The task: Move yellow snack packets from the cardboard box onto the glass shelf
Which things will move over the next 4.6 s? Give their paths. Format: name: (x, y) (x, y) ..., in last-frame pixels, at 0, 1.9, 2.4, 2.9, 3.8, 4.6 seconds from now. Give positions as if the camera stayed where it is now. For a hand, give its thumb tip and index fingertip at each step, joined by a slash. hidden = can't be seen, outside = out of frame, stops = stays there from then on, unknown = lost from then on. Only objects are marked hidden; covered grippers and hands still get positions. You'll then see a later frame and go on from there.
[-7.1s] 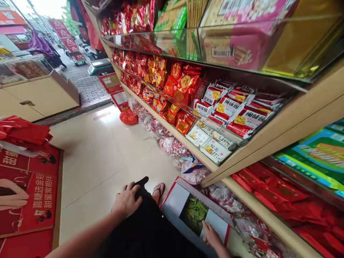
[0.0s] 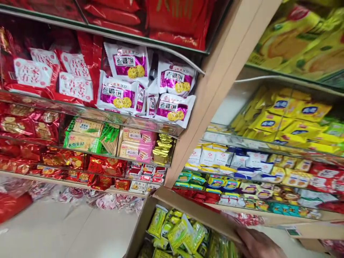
cardboard box of snacks: hidden hidden hidden (268, 212) (231, 188) (221, 188)
yellow snack packet: hidden (211, 206) (223, 208) (243, 210) (232, 108) (201, 115)

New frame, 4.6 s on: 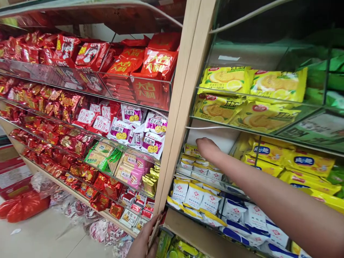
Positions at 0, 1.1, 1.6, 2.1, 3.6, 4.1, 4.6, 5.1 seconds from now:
cardboard box of snacks: (202, 242) outside (212, 257) outside (208, 256) (202, 245) stops
yellow snack packet: hidden hidden hidden outside (204, 147) (193, 154) stops
left hand: (157, 237)/(160, 214) (160, 237)/(162, 214) (157, 238)/(160, 215) (214, 255)/(216, 229) (162, 236)/(170, 215) (162, 239)/(169, 217) stops
right hand: (199, 149)/(199, 148) outside unknown

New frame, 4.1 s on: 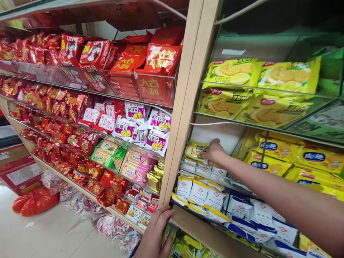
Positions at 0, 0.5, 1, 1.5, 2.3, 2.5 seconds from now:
right hand: (194, 154)/(210, 143) (195, 157)/(203, 143) (195, 157)/(201, 144) (196, 156)/(200, 146) (200, 156)/(204, 147) (201, 156)/(205, 148)

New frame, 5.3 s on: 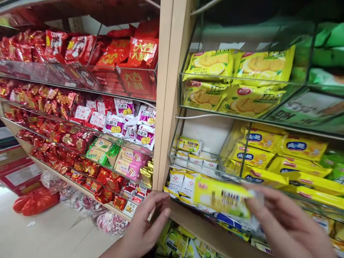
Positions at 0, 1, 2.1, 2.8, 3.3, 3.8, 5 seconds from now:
cardboard box of snacks: (202, 238) (188, 222) (195, 240) outside outside (192, 240) (187, 222)
yellow snack packet: hidden hidden hidden outside outside (205, 200) (184, 153)
left hand: (168, 213)/(172, 198) (161, 209)/(167, 205) (163, 207)/(169, 205) (164, 206)/(170, 200) (201, 241)/(202, 252) (162, 204)/(171, 202) (163, 208)/(168, 211)

